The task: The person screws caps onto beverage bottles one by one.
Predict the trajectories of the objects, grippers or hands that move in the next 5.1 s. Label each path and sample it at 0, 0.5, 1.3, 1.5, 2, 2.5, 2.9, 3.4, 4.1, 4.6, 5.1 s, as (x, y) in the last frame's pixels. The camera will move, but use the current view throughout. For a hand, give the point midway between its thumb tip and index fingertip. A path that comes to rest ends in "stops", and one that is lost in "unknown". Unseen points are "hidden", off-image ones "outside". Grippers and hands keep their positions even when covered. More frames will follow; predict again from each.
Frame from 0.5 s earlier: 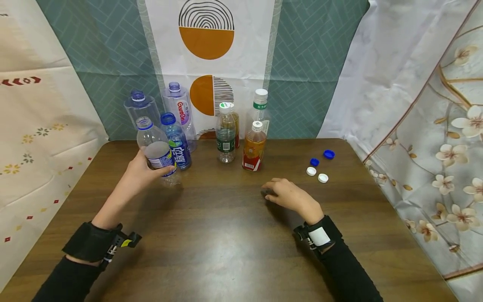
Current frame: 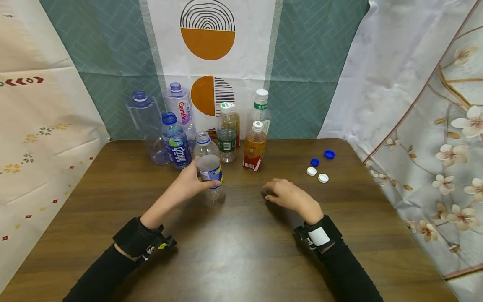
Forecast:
small clear water bottle with blue label: (209, 168) (238, 171) (255, 173) stops
small blue bottle cap: (315, 162) (315, 162) (315, 162) (315, 162) (315, 162) (311, 162) (311, 161) (312, 159) (295, 152) (288, 153) (282, 149)
left hand: (210, 171) (240, 174) (256, 178) stops
right hand: (262, 194) (263, 194) (266, 191) (276, 177) (311, 160) (311, 165) (312, 164) (311, 164) (290, 153) (283, 153) (277, 150)

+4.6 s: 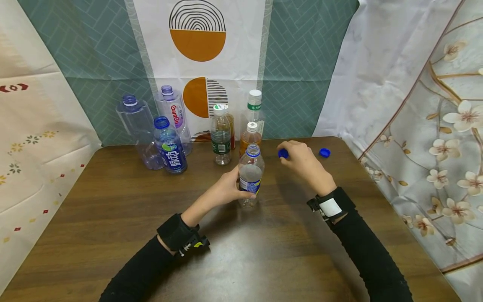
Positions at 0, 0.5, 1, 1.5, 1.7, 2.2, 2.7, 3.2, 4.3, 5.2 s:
small blue bottle cap: (283, 154) (277, 150) (269, 142) (261, 140) (257, 142) (255, 144) (253, 146) stops
right hand: (278, 154) (272, 151) (265, 142) (255, 141) (254, 144) (252, 148) (250, 149) (250, 146) (248, 151) (247, 152)

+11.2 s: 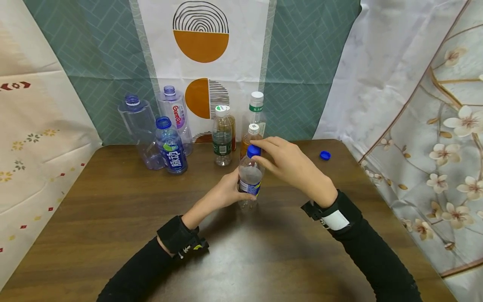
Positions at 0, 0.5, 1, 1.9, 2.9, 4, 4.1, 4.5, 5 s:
small clear water bottle with blue label: (251, 176) (252, 176) (241, 163) (225, 152) stops
small blue bottle cap: (254, 151) (254, 151) (241, 135) (223, 122) stops
left hand: (251, 181) (252, 182) (242, 170) (225, 156) (183, 170) (144, 141) (145, 140) (146, 138) (137, 140)
right hand: (251, 153) (264, 171) (260, 183) (259, 187) (260, 190) (260, 193) stops

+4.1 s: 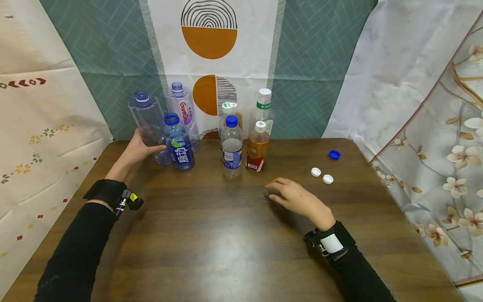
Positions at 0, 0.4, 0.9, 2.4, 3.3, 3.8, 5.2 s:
large clear purple-tinted bottle without label: (151, 129) (151, 129) (142, 130) (213, 181) (243, 185) stops
left hand: (153, 136) (154, 135) (145, 136) (214, 186) (242, 191) stops
right hand: (265, 192) (266, 193) (266, 194) (266, 197) (267, 199) (267, 200) (320, 183)

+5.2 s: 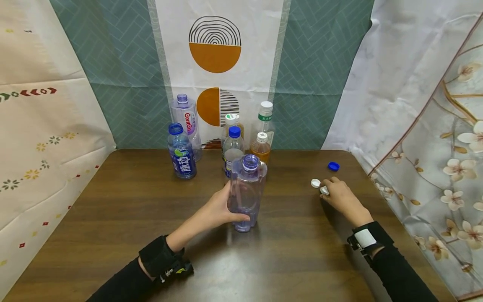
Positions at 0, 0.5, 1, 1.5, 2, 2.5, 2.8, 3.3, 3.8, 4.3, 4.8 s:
white bottle cap: (325, 190) (323, 191) (316, 184) (291, 175) (277, 163) (261, 155) (254, 158) (251, 160) stops
right hand: (320, 193) (320, 193) (312, 184) (288, 175) (275, 166) (260, 160) (251, 162) (249, 164) (250, 162) (249, 164) (246, 163)

